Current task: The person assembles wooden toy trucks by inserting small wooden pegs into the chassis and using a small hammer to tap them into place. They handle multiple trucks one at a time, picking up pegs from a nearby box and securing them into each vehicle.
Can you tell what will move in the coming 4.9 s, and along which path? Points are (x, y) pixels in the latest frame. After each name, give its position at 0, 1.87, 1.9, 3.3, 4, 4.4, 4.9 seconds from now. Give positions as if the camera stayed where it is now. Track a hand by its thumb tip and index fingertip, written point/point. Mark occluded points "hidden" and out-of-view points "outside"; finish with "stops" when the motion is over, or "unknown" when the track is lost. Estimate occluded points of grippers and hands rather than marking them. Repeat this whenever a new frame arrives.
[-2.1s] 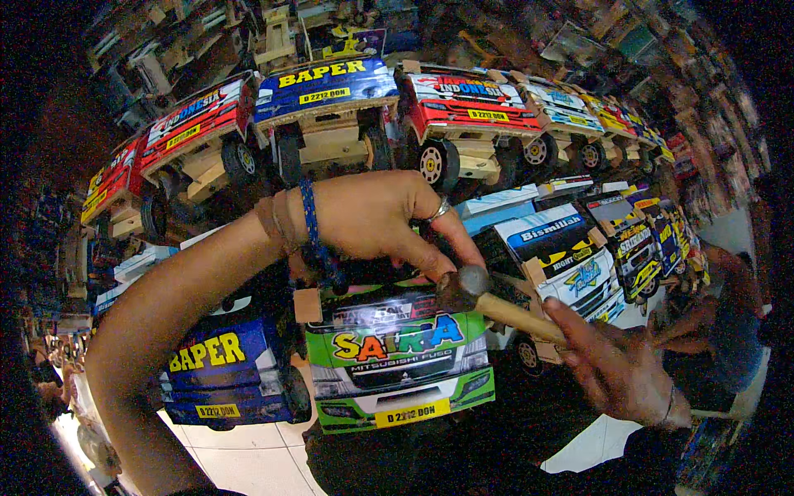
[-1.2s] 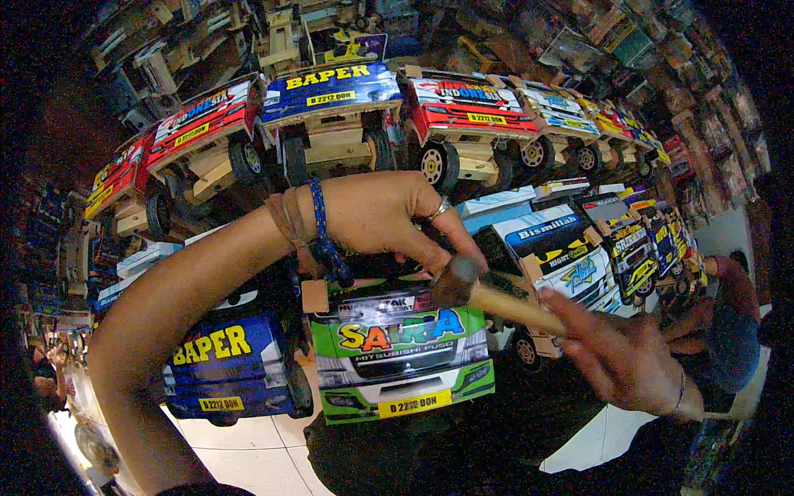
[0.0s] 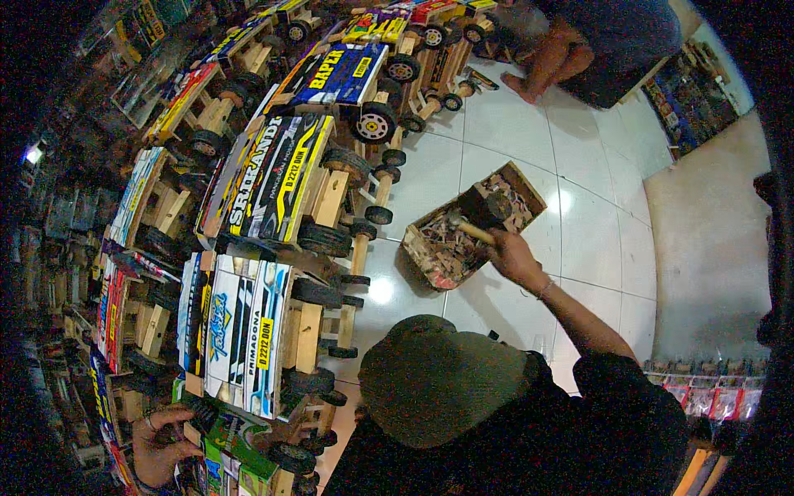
small wooden-handled hammer: (481, 236) hidden hidden (140, 302) (438, 104) (344, 99) (114, 199)
small wooden peg with square tab: hidden hidden hidden (144, 492) (179, 474) (126, 440) (98, 311)
left hand: (200, 447)/(184, 410) (170, 424)/(183, 394) (168, 422)/(182, 392) (132, 489)/(131, 477) (170, 474)/(174, 456) (122, 449)/(121, 428) (93, 318)/(100, 303)
right hand: (488, 248)/(486, 234) (486, 214)/(488, 198) (487, 213)/(489, 197) (149, 331)/(148, 294) (449, 195)/(445, 133) (374, 193)/(371, 123) (124, 272)/(145, 206)

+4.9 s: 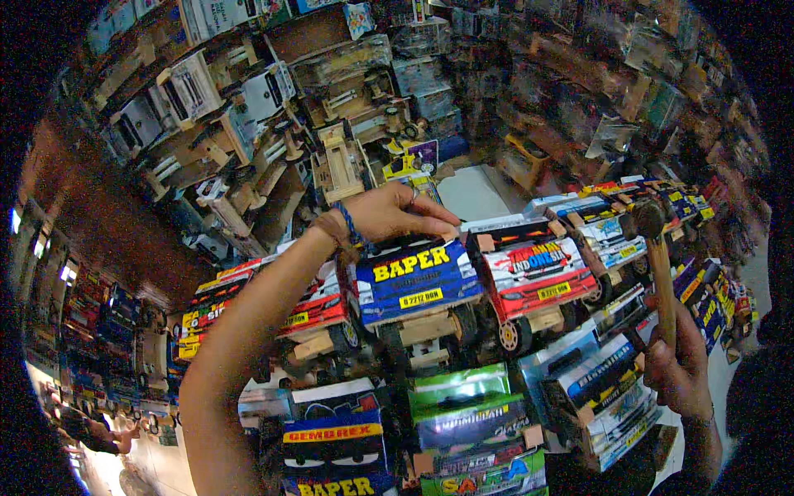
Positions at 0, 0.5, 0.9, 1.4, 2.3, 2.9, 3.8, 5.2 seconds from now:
small wooden-handled hammer: (663, 283) (591, 255) (573, 248) (526, 247) (492, 249) (492, 230) (497, 238) (627, 420)
left hand: (447, 234)/(451, 226) (450, 233)/(461, 227) (453, 234)/(465, 228) (450, 238)/(458, 233) (450, 243)/(463, 234) (452, 244)/(453, 240) (456, 248)/(458, 243) (361, 317)/(361, 272)
right hand: (652, 345)/(652, 301) (601, 310)/(593, 271) (580, 300)/(572, 265) (555, 288)/(546, 249) (551, 297)/(517, 248) (550, 287)/(513, 224) (555, 282)/(519, 235) (620, 426)/(623, 416)

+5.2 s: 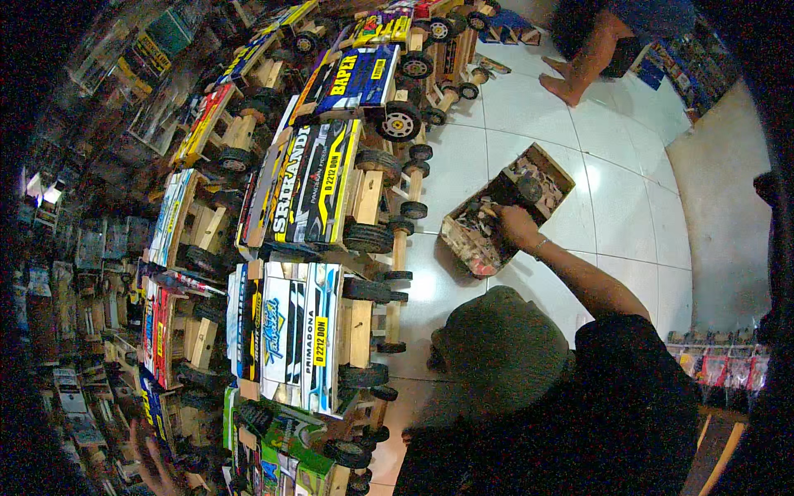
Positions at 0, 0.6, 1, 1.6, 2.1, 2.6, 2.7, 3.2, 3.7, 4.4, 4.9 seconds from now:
small wooden-handled hammer: (499, 212) (540, 221) (540, 222) (559, 218) (527, 235) (564, 149) (556, 137) (538, 152) (530, 47) (120, 266) (141, 348)
small wooden peg with square tab: hidden hidden hidden (505, 210) (289, 297) (104, 374) (112, 400) (144, 410) (149, 401) stops
left hand: (146, 444)/(131, 422) (185, 434)/(155, 398) (328, 445)/(296, 387) (502, 203)/(499, 196) (480, 190)/(477, 180) (114, 386)/(104, 360) (118, 406)/(107, 389) (150, 417)/(137, 399) (155, 411)/(147, 396) stops
right hand: (498, 223)/(492, 212) (514, 209)/(509, 203) (518, 206)/(512, 203) (531, 206)/(523, 197) (510, 220)/(506, 215) (554, 133)/(542, 125) (540, 118)/(546, 108) (512, 183)/(530, 136) (503, 74)/(516, 34) (122, 291)/(142, 265) (143, 354)/(134, 328)

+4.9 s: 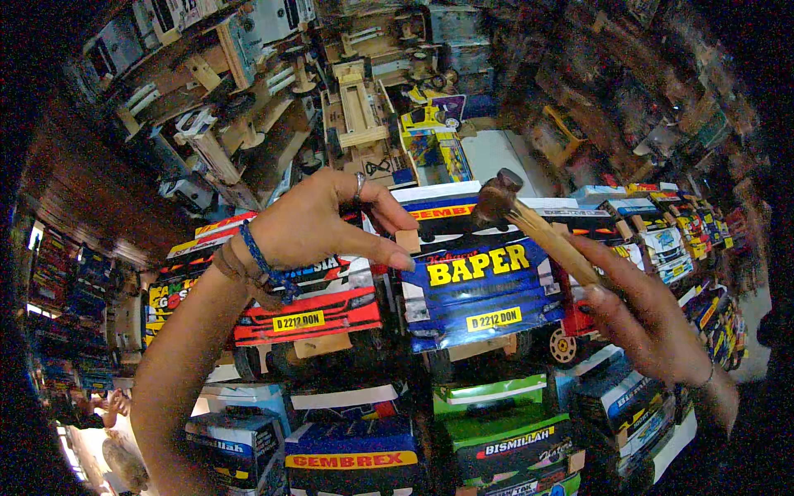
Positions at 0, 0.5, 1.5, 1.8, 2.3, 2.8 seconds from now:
small wooden-handled hammer: (558, 248) (538, 253) (516, 267) (540, 234) (715, 239) (713, 454)
left hand: (403, 267)/(404, 235) (406, 262)/(408, 232) (411, 262)/(411, 235) (410, 260)/(411, 235) (402, 252)/(410, 223) (312, 203)/(320, 195)
right hand: (597, 288)/(583, 233) (580, 311)/(559, 248) (571, 321)/(555, 248) (577, 319)/(564, 248) (719, 321)/(733, 261) unknown

